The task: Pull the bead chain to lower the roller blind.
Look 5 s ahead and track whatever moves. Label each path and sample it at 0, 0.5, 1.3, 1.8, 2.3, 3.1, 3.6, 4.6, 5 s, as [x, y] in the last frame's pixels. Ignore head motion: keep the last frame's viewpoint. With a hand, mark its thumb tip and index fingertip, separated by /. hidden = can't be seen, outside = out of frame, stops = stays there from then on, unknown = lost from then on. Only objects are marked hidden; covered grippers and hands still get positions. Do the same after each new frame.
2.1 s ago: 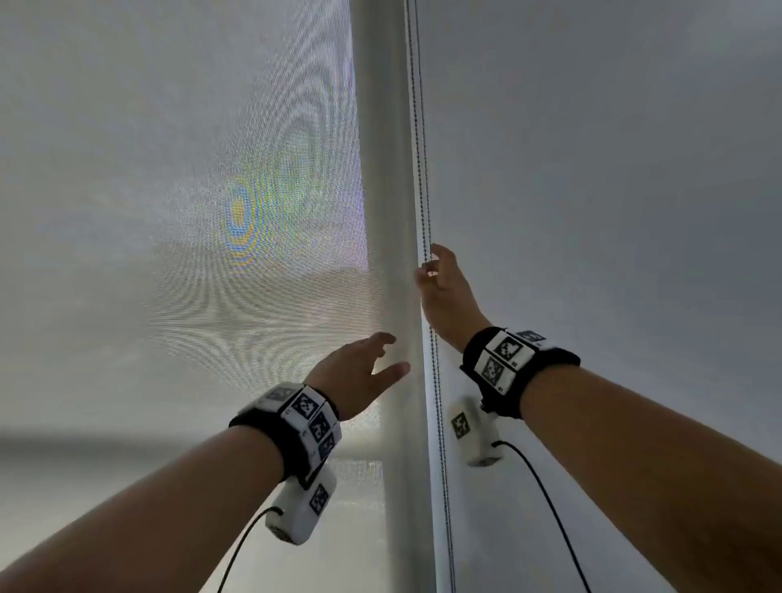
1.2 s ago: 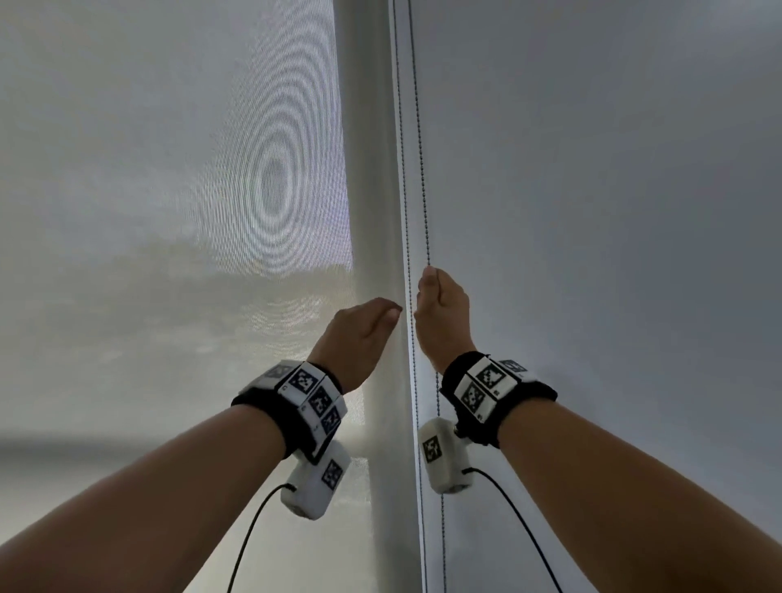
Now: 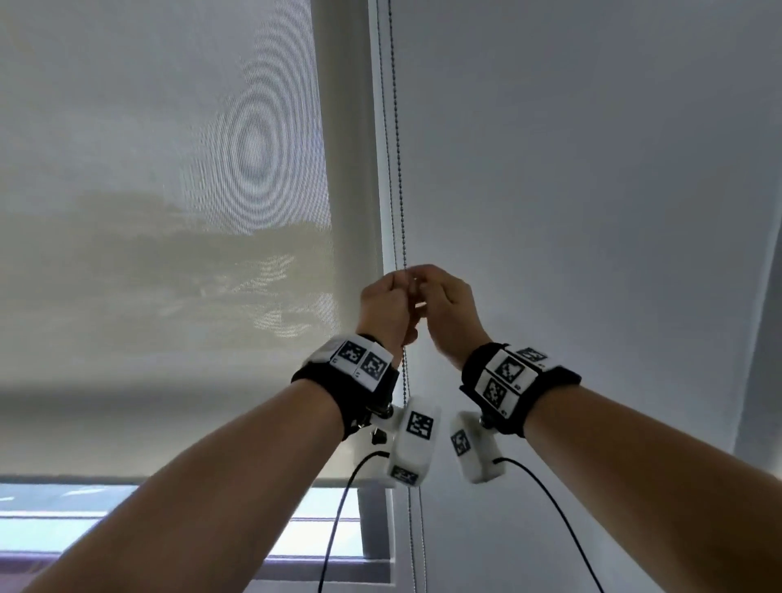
metal bead chain: [404, 271] [410, 325] [415, 338] [409, 311] [404, 321] [418, 336] [417, 303] [417, 313] [423, 337]
grey roller blind: [189, 242] [184, 226] [198, 210] [197, 185] [177, 167] [193, 130] [199, 100] hidden hidden
left hand: [405, 294]/[417, 294] [415, 361]/[430, 368] [409, 280]/[425, 280] [404, 353]/[414, 344] [417, 385]/[430, 386] [400, 252]/[432, 262] [413, 347]/[425, 333] [383, 280]/[416, 285] [416, 247]/[436, 265]
right hand: [427, 284]/[398, 283] [401, 236]/[403, 266] [415, 357]/[423, 389] [431, 315]/[408, 325] [401, 195]/[399, 229] [424, 354]/[429, 387] [445, 290]/[422, 297] [417, 322]/[417, 351] [423, 390]/[418, 417]

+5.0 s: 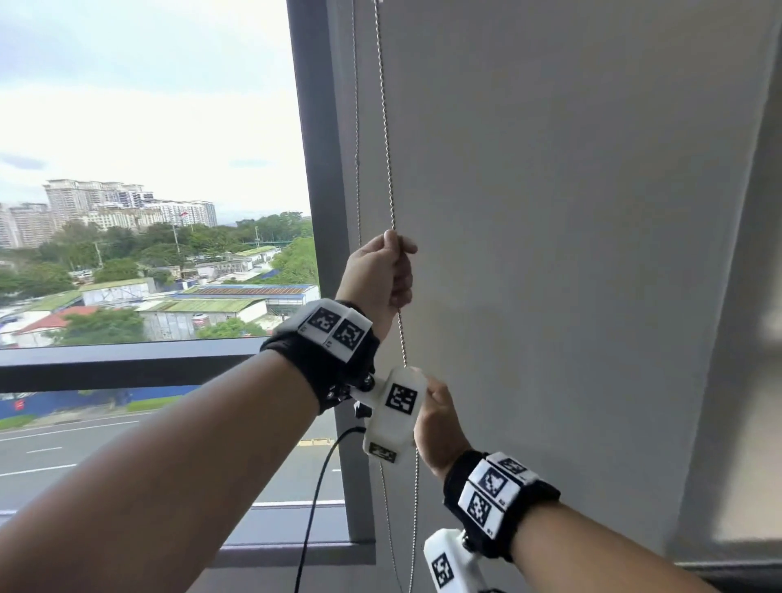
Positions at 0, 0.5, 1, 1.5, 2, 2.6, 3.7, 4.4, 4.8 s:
metal bead chain: [401, 320] [392, 282] [399, 323] [395, 265] [399, 292] [379, 267] [390, 316] [397, 334] [391, 289]
left hand: [392, 231]/[412, 249] [394, 305]/[401, 313] [408, 374]/[421, 393] [370, 293]/[399, 300] [400, 235]/[416, 248] [383, 277]/[399, 286] [395, 353]/[413, 355] [390, 276]/[406, 285] [383, 321]/[393, 308]
right hand: [401, 372]/[398, 399] [421, 295]/[397, 305] [392, 220]/[389, 250] [392, 272]/[381, 303] [397, 311]/[402, 341] [415, 268]/[396, 277] [398, 254]/[385, 252] [406, 360]/[398, 368] [412, 309]/[392, 317]

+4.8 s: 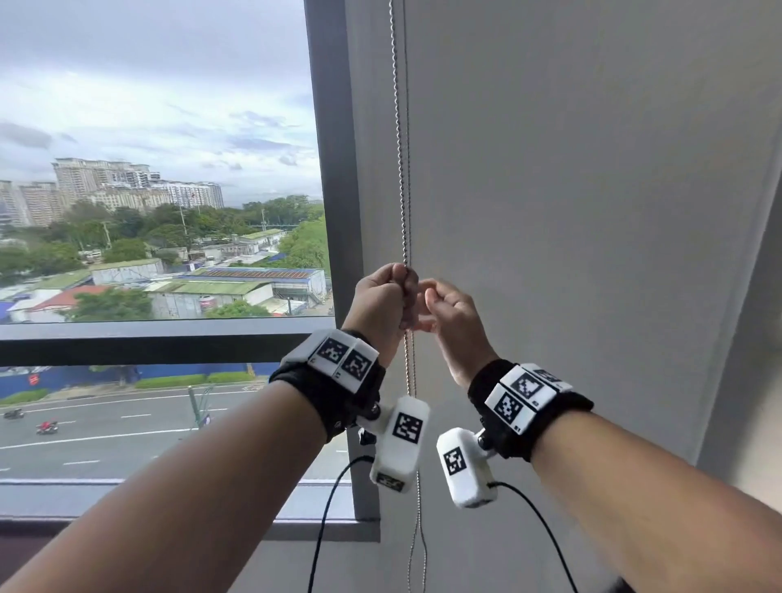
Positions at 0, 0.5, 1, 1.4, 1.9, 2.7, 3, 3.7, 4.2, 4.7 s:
metal bead chain: [406, 269] [406, 285] [409, 295] [413, 233] [409, 274] [393, 247] [395, 273] [400, 269] [409, 248] [416, 203]
left hand: [396, 302]/[407, 289] [410, 361]/[412, 361] [389, 316]/[417, 325] [387, 238]/[425, 253] [398, 196]/[433, 210] [395, 246]/[405, 264] [394, 303]/[404, 305] [403, 283]/[414, 307] [381, 264]/[389, 255] [407, 240]/[398, 228]
right hand: [426, 291]/[405, 299] [404, 179]/[389, 200] [405, 200]/[407, 226] [413, 231]/[410, 262] [408, 289]/[409, 316] [414, 257]/[392, 253] [407, 209]/[383, 217] [392, 161]/[390, 181] [406, 161]/[397, 188] [417, 160]/[395, 181]

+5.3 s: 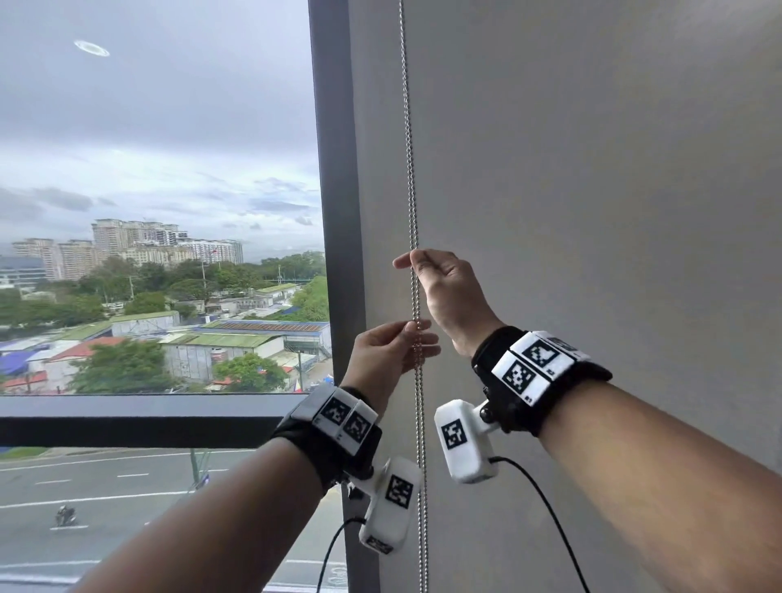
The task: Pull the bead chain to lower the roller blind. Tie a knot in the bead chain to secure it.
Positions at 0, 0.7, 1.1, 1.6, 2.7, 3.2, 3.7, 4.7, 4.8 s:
metal bead chain: [415, 300] [405, 323] [378, 332] [397, 327] [406, 278] [421, 290] [404, 292] [422, 294] [426, 297]
left hand: [413, 326]/[429, 327] [410, 343]/[422, 344] [382, 344]/[394, 351] [386, 352]/[402, 361] [382, 302]/[385, 322] [429, 318]/[458, 329] [403, 286]/[416, 291] [359, 303]/[350, 305] [366, 339]/[352, 346]
right hand: [416, 249]/[396, 262] [406, 358]/[399, 345] [406, 408]/[425, 414] [432, 266]/[414, 276] [417, 266]/[408, 275] [423, 258]/[408, 270] [409, 272]/[394, 287] [425, 272]/[412, 284] [426, 273]/[415, 283]

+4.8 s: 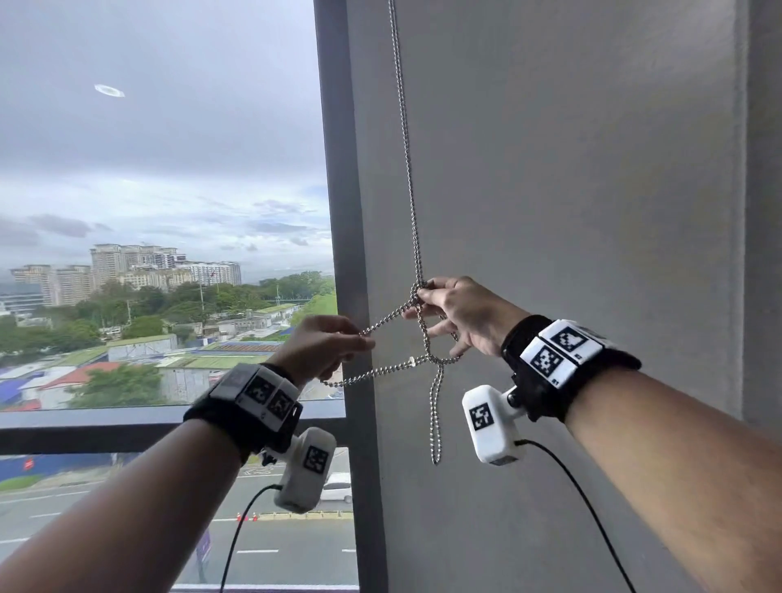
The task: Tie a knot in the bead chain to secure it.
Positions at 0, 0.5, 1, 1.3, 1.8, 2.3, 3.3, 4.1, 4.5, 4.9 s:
metal bead chain: [418, 308] [408, 304] [411, 303] [407, 327] [399, 331] [411, 326] [410, 330] [410, 319] [397, 303] [401, 305]
left hand: [372, 342]/[362, 348] [400, 364]/[395, 374] [407, 311]/[417, 320] [402, 339]/[410, 353] [401, 349]/[410, 358] [415, 403]/[427, 404] [418, 367]/[431, 373] [392, 291]/[407, 299] [405, 254]/[412, 268] [408, 252]/[413, 270]
right hand: [418, 290]/[410, 298] [409, 291]/[400, 299] [406, 298]/[397, 312] [404, 335]/[415, 341] [421, 318]/[411, 318] [415, 313]/[414, 311] [396, 308]/[406, 311] [400, 308]/[409, 307] [400, 308]/[400, 314] [386, 312]/[396, 316]

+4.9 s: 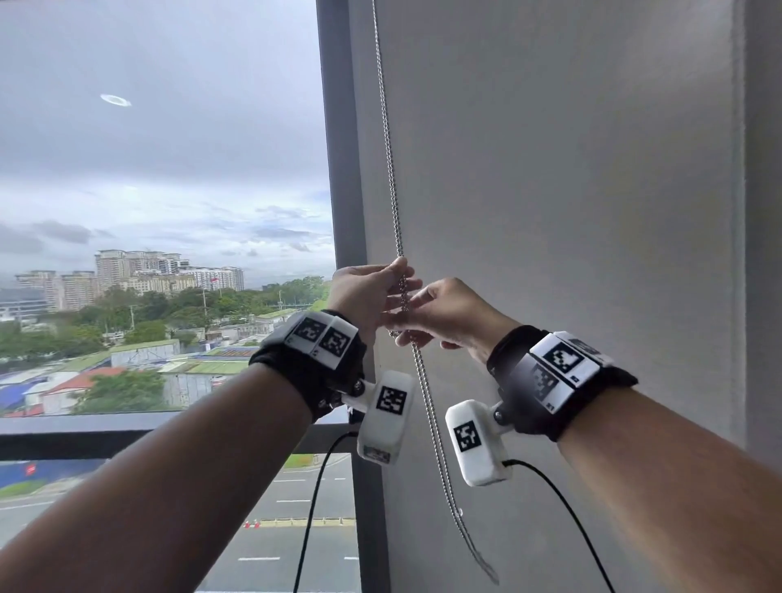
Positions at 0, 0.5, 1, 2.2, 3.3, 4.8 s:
metal bead chain: [403, 312] [404, 304] [400, 305] [415, 303] [427, 313] [425, 317]
left hand: [410, 260]/[415, 278] [392, 312]/[412, 275] [418, 304]/[389, 289] [380, 286]/[395, 264] [420, 375]/[410, 384] [417, 323]/[421, 336]
right hand: [388, 319]/[398, 323] [406, 282]/[414, 288] [392, 287]/[397, 285] [416, 300]/[421, 298] [431, 299]/[433, 300] [419, 317]/[423, 313]

